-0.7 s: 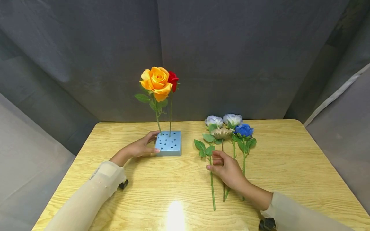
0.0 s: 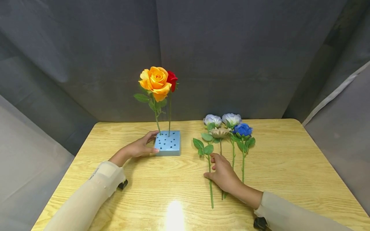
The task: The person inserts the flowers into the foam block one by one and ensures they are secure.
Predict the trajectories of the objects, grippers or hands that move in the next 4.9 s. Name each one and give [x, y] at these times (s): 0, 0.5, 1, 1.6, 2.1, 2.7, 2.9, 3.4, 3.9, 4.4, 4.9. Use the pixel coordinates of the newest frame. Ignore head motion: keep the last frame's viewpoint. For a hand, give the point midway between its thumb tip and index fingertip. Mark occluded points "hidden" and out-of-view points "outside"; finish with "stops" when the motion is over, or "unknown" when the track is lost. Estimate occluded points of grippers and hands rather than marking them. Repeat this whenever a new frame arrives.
pale lavender-white rose with leafy stem: [208, 150] [207, 149] [208, 147] [206, 145] [205, 142] [205, 140] [205, 138] [204, 136] [198, 137] [194, 130] [196, 120]
right hand: [212, 162] [214, 161] [214, 159] [213, 159] [213, 159] [211, 160] [211, 162] [210, 161] [208, 161] [205, 166] [204, 160]

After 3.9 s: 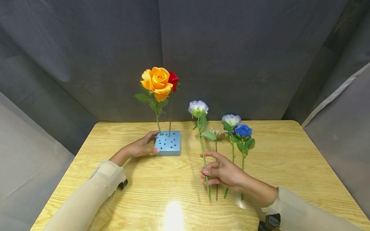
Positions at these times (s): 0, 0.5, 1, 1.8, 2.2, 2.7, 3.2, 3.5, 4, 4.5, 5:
pale lavender-white rose with leafy stem: [201, 135] [198, 129] [200, 119] [196, 108] [192, 103] [192, 99] [188, 95] [187, 95] [183, 95] [182, 98] [180, 99]
right hand: [208, 161] [205, 166] [204, 160] [196, 145] [193, 138] [189, 131] [184, 127] [182, 126] [180, 126] [180, 129] [179, 129]

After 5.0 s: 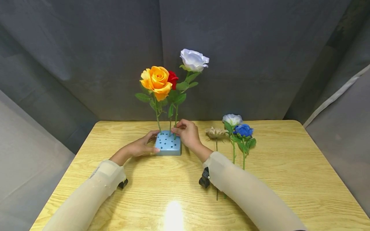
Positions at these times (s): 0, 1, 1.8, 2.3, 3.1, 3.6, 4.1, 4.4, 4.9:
right hand: [179, 129] [179, 132] [179, 133] [179, 133] [179, 132] [180, 132] [187, 133] [190, 135] [199, 139]

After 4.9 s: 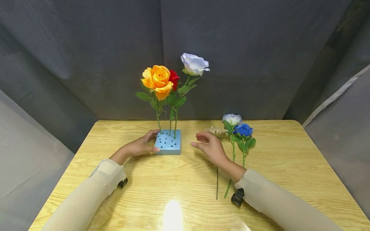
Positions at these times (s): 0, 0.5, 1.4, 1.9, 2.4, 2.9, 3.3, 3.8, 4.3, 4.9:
right hand: [199, 138] [209, 144] [221, 154] [222, 156] [221, 159] [221, 161] [220, 162] [221, 163] [220, 163] [219, 159]

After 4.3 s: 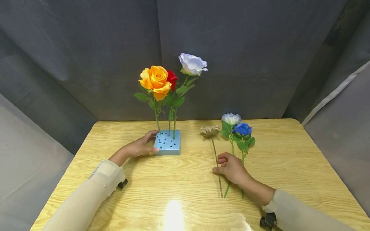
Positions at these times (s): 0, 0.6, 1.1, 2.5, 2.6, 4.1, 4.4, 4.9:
cream daisy with brown stem: [210, 132] [211, 131] [210, 131] [206, 115] [206, 115] [186, 108] [182, 104] [177, 101]
right hand: [219, 163] [219, 159] [219, 160] [208, 159] [208, 159] [189, 148] [184, 144] [176, 140]

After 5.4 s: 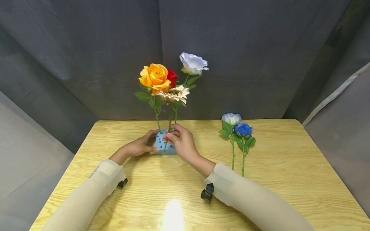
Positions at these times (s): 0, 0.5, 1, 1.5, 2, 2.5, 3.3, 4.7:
cream daisy with brown stem: [173, 97] [171, 95] [168, 98] [162, 99] [153, 108] stops
right hand: [172, 133] [170, 129] [168, 130] [167, 130] [165, 136] [164, 137] [164, 137] [170, 137]

